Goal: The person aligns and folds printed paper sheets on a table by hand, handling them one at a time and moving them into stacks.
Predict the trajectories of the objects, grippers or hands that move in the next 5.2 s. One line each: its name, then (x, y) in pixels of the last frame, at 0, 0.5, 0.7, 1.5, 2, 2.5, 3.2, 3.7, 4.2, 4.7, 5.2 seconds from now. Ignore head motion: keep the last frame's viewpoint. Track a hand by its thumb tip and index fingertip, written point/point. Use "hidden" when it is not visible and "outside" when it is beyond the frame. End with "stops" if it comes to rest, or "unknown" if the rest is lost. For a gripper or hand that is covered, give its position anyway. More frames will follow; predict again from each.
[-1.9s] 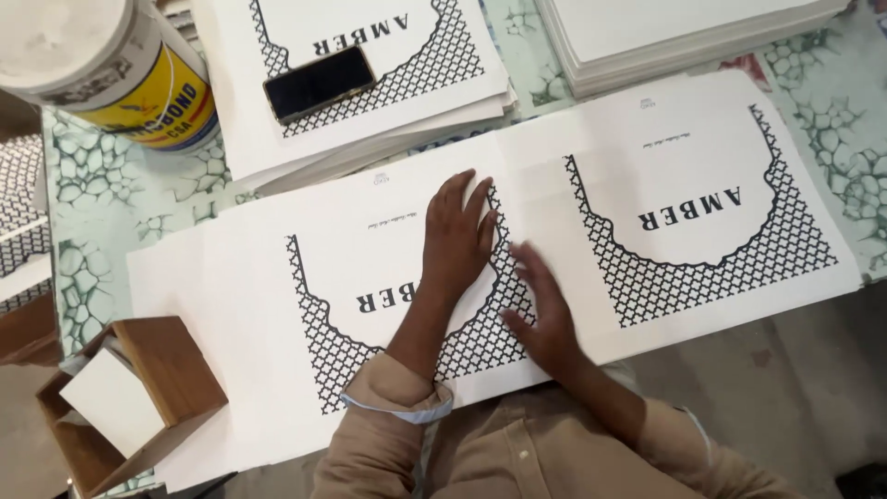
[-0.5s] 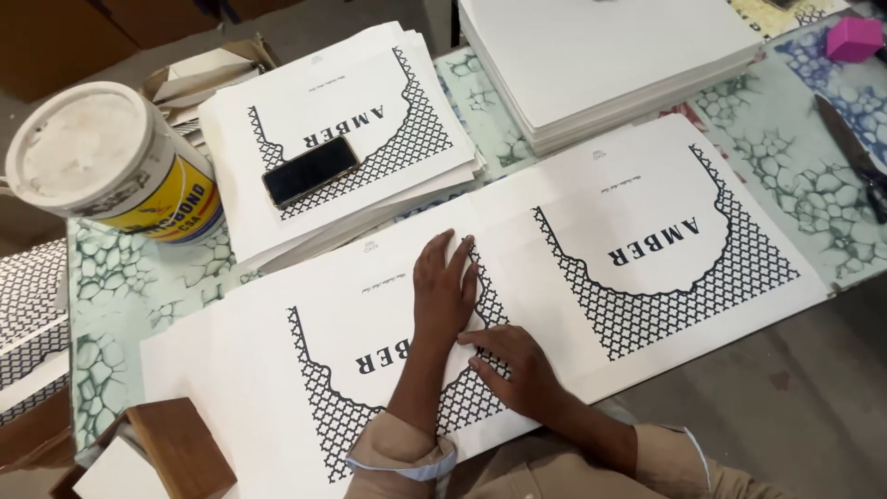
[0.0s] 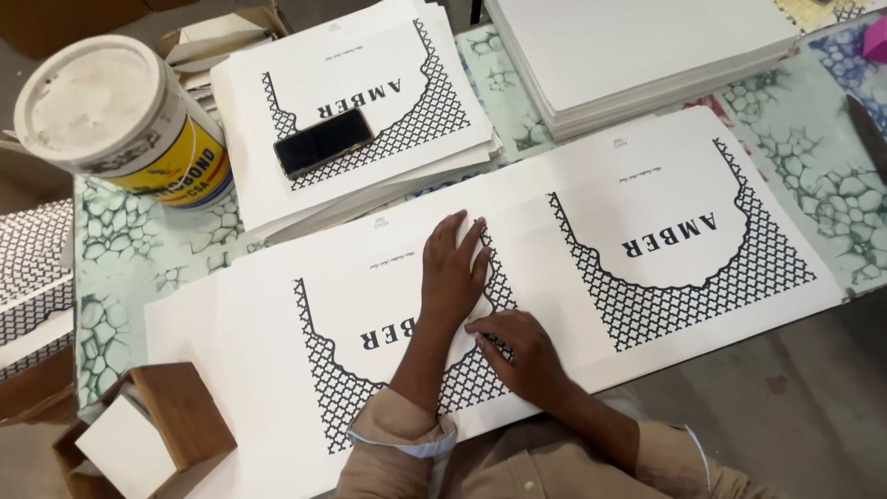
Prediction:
white AMBER printed sheet: (638, 39) (638, 39) (638, 39) (638, 39) (638, 39) (638, 39) (638, 39) (638, 39) (638, 39) (638, 39) (626, 99)
left hand: (487, 253)/(480, 221) (487, 251)/(485, 233) (486, 253)/(484, 236) (484, 251)/(482, 235) (484, 251)/(482, 235) (484, 253)/(482, 236) (484, 252)/(482, 236) (483, 254)/(481, 236) (484, 254)/(482, 238) (484, 255)/(482, 237) (480, 266)/(478, 250)
right hand: (480, 343)/(473, 330) (478, 340)/(469, 332) (477, 342)/(470, 334) (476, 341)/(469, 335) (474, 342)/(466, 336) (473, 346)/(464, 338) (473, 345)/(463, 337) (472, 346)/(463, 338) (472, 346)/(462, 338) (479, 337)/(472, 328) (649, 176)/(638, 157)

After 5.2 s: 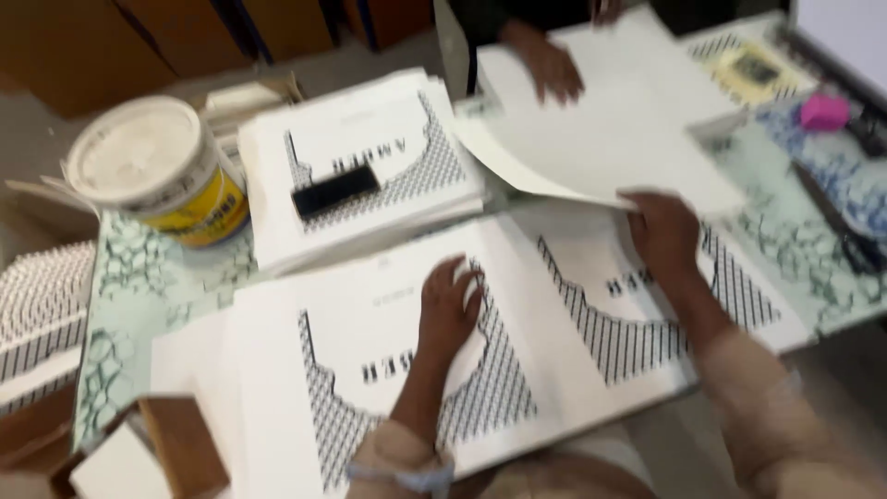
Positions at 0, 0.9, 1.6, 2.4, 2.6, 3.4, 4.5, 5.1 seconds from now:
white AMBER printed sheet: (610, 146) (626, 279) (622, 282) (608, 284) (609, 285) (591, 282) (592, 283) (610, 281)
left hand: (480, 295)/(478, 280) (475, 265)/(470, 244) (485, 270)/(480, 244) (487, 272)/(478, 246) (487, 271)/(480, 254) (488, 270)/(482, 257) (492, 279)/(481, 253) (512, 315)/(476, 272)
right hand: (634, 214)/(623, 196) (682, 369)/(682, 352) (683, 373)/(680, 356) (641, 414)/(634, 428) (642, 413)/(635, 427) (563, 443)/(555, 416) (564, 455)/(550, 416) (557, 467)/(547, 413)

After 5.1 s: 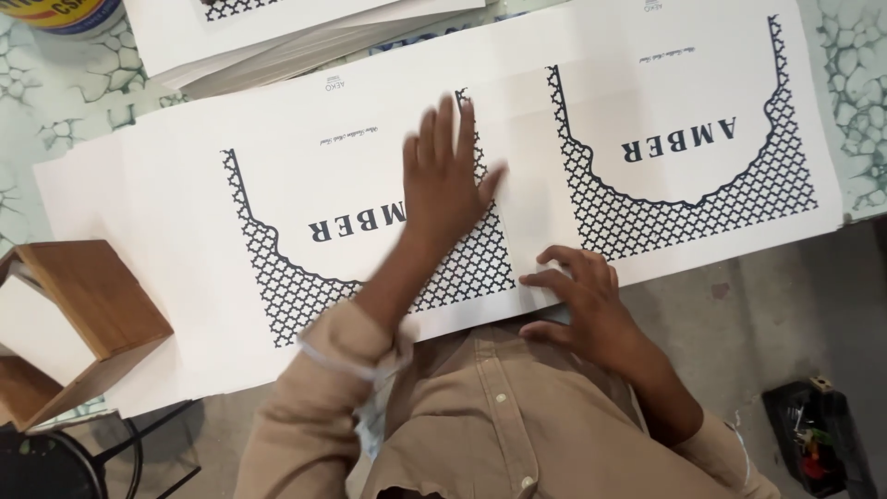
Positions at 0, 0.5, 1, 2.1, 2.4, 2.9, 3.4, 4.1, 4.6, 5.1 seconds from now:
white AMBER printed sheet: (654, 146) (672, 152) stops
white AMBER printed sheet: (270, 21) (270, 21) (297, 1) (352, 232) (336, 258) (352, 243) (352, 236) (343, 239) stops
left hand: (501, 167)/(463, 103) (378, 41)/outside (356, 7)/outside (411, 369)/(433, 338) (427, 373)/(435, 341) (428, 363)/(430, 337) (479, 222)/(492, 191) (509, 135)/(495, 88) stops
right hand: (526, 335)/(525, 283) (511, 291)/(538, 282) (510, 290)/(542, 283) (591, 242)/(563, 217) (520, 253)/(521, 211) (512, 264)/(513, 219) (501, 260)/(504, 214) (501, 259)/(502, 214) (498, 258)/(508, 211) (491, 262)/(498, 215)

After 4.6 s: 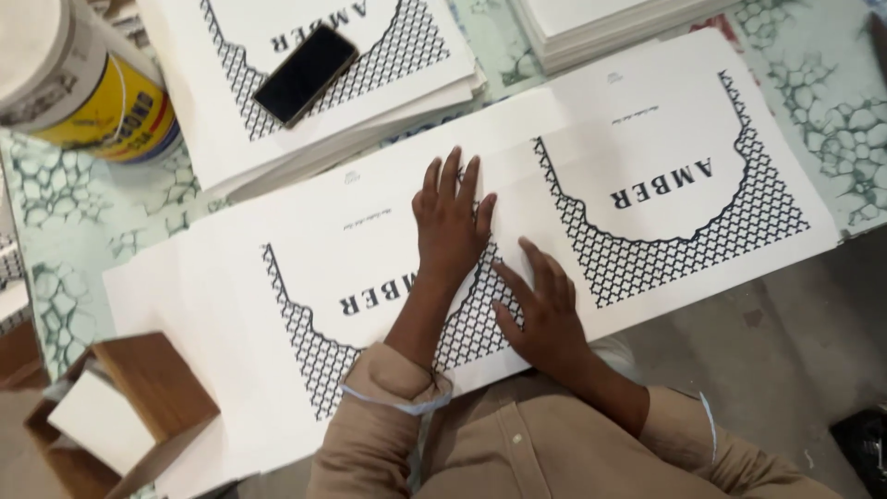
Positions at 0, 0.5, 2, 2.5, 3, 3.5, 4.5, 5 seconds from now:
left hand: (490, 200)/(473, 160) (490, 201)/(471, 161) (486, 206)/(467, 167) (469, 200)/(462, 162) (468, 202)/(461, 164) (475, 208)/(454, 167) stops
right hand: (497, 307)/(498, 263) (492, 311)/(492, 268) (523, 297)/(506, 266) (511, 291)/(503, 281) (505, 297)/(500, 290) (506, 300)/(499, 290) (497, 310)/(522, 255) (493, 304)/(540, 244)

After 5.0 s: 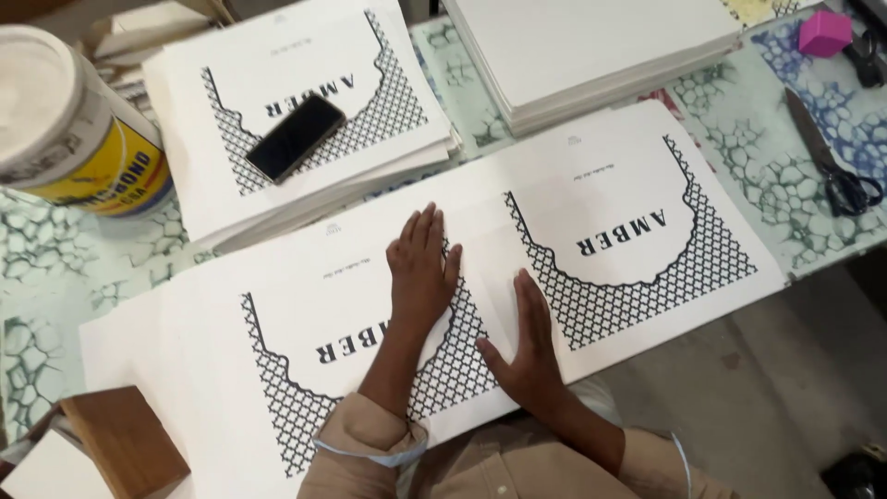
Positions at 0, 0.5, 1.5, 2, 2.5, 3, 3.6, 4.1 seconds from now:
white AMBER printed sheet: (333, 347) (333, 347) (333, 347) (340, 326) (366, 304) (334, 322) stops
white AMBER printed sheet: (589, 42) (589, 42) (589, 42) (582, 151) (576, 241) (598, 205) (574, 222) (569, 226)
left hand: (457, 247)/(438, 212) (454, 245)/(436, 210) (468, 267)/(482, 256) (475, 237)/(465, 214) (464, 203)/(460, 187) (442, 214)/(430, 188) (435, 213)/(421, 186) (443, 216)/(428, 188)
right hand: (480, 339)/(521, 279) (476, 336)/(475, 297) (551, 220)/(563, 166) unknown

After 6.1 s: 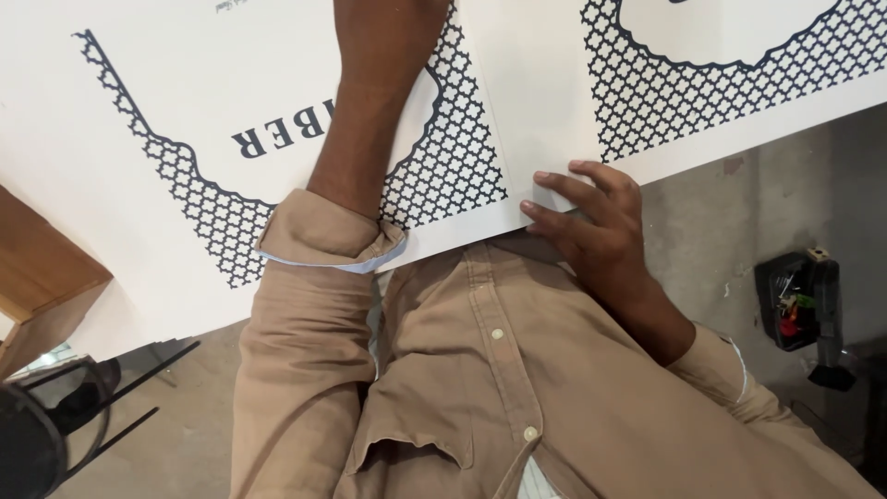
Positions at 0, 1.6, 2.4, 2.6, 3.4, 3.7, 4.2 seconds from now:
white AMBER printed sheet: (679, 49) (698, 14) (685, 22) (685, 25) (698, 33) stops
right hand: (533, 224)/(528, 204) (536, 238)/(532, 225) (535, 245)/(533, 227) (533, 248)/(530, 229) (538, 255)/(535, 237) stops

